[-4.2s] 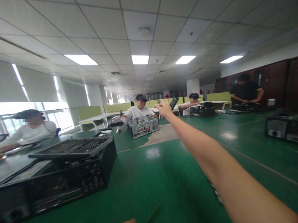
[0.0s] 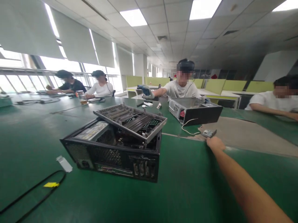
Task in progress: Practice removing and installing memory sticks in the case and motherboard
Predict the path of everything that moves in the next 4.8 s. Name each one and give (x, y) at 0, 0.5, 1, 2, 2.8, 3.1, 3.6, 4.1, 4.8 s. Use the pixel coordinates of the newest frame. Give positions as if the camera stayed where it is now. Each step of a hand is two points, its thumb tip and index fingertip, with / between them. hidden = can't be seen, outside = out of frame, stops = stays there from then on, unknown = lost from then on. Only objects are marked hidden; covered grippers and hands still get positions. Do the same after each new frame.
black front port panel with white cable: (209, 133) (201, 94) hidden hidden hidden hidden hidden hidden hidden
right hand: (208, 136)/(209, 136) (204, 102)/(202, 104) (217, 177)/(219, 183) unknown

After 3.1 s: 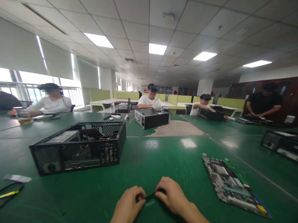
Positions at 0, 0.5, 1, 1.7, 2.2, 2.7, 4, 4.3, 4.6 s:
green memory stick: (150, 196) (153, 185) (156, 184) (151, 194) (154, 189) (150, 180) hidden (155, 197) (156, 205)
green memory stick with white label: (235, 172) (235, 172) (235, 172) (235, 172) (235, 172) hidden (180, 186) (179, 180) (188, 167)
motherboard: (233, 184) (233, 184) (233, 184) (233, 184) (233, 184) (219, 180) (166, 211) (167, 208) (169, 210)
left hand: (142, 203)/(145, 202) (144, 189)/(146, 189) (149, 191)/(148, 192) (146, 198)/(149, 197) (141, 194)/(142, 195) (143, 188)/(144, 184) unknown
right hand: (156, 193)/(155, 194) (162, 180)/(162, 181) (163, 180)/(163, 172) (157, 193)/(154, 193) (172, 185)/(170, 178) (224, 191)/(226, 178) (182, 214)/(179, 196) (186, 202)/(181, 184) (197, 163)/(196, 163)

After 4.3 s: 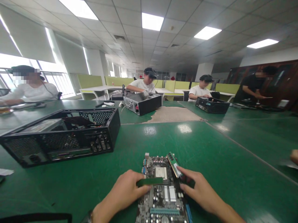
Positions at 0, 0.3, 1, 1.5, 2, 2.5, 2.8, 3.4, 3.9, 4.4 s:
green memory stick: (150, 181) (151, 189) (145, 176) (140, 172) (142, 168) (120, 161) (114, 166) (146, 174) (138, 186) (147, 198)
green memory stick with white label: (175, 167) (186, 154) (149, 167) stops
motherboard: (162, 191) (164, 192) (163, 195) (159, 197) (159, 197) (161, 190) (172, 182) (219, 152) stops
left hand: (148, 186)/(143, 191) (148, 201)/(144, 197) (141, 179)/(146, 175) (133, 176)/(135, 178) (133, 172)/(137, 169) (124, 163)/(125, 164) (119, 167)/(117, 173) (143, 179)/(146, 174) (124, 194)/(126, 188) (145, 182)/(141, 186)
right hand: (181, 184)/(177, 168) (194, 148)/(193, 148) (172, 165)/(168, 160) (145, 173)/(142, 171) (155, 167)/(153, 166) (151, 217)/(144, 203) (174, 186)/(166, 181) (174, 161)/(171, 153) (164, 186)/(163, 181) (154, 202)/(155, 204)

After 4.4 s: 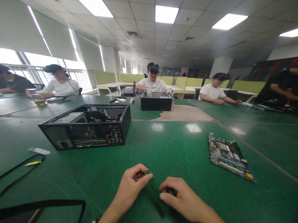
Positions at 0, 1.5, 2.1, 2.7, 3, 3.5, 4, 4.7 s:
green memory stick: (155, 191) (150, 174) (129, 171) (166, 162) (164, 156) (161, 156) (159, 156) (164, 162)
green memory stick with white label: (158, 163) (158, 163) (158, 163) (164, 163) (168, 163) (173, 163) (175, 160) (180, 160)
motherboard: (230, 157) (224, 152) (181, 187) (179, 189) stops
left hand: (153, 176)/(150, 179) (147, 178)/(145, 191) (127, 162)/(127, 171) (159, 164)/(158, 162) (160, 158)/(158, 158) (155, 145)/(159, 153) (160, 150)/(157, 151) (162, 164)/(163, 164)
right hand: (161, 195)/(161, 197) (209, 146)/(214, 146) (203, 207)/(191, 202) (176, 162)/(174, 162) (176, 161)/(176, 162) (171, 174)/(168, 167) (173, 163)/(170, 163) (180, 162)/(179, 165)

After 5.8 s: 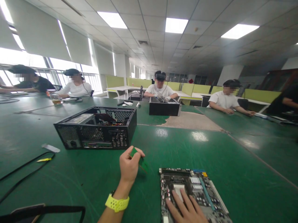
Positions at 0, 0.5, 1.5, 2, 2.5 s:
green memory stick: (139, 159) (142, 155) (175, 164) (168, 139) hidden
motherboard: (209, 176) (229, 150) (231, 151) stops
open black computer case: (98, 128) (98, 128) (98, 128) (131, 167) (137, 169)
left hand: (139, 152)/(142, 156) (144, 155)/(145, 161) (131, 129)/(126, 131) (181, 165)/(167, 163) (149, 150)/(148, 153)

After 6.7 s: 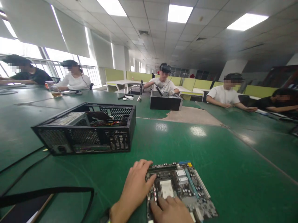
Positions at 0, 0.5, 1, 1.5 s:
black front port panel with white cable: (159, 91) (159, 91) (159, 91) (179, 161)
left hand: (154, 175)/(155, 169) (151, 169)/(152, 169) stops

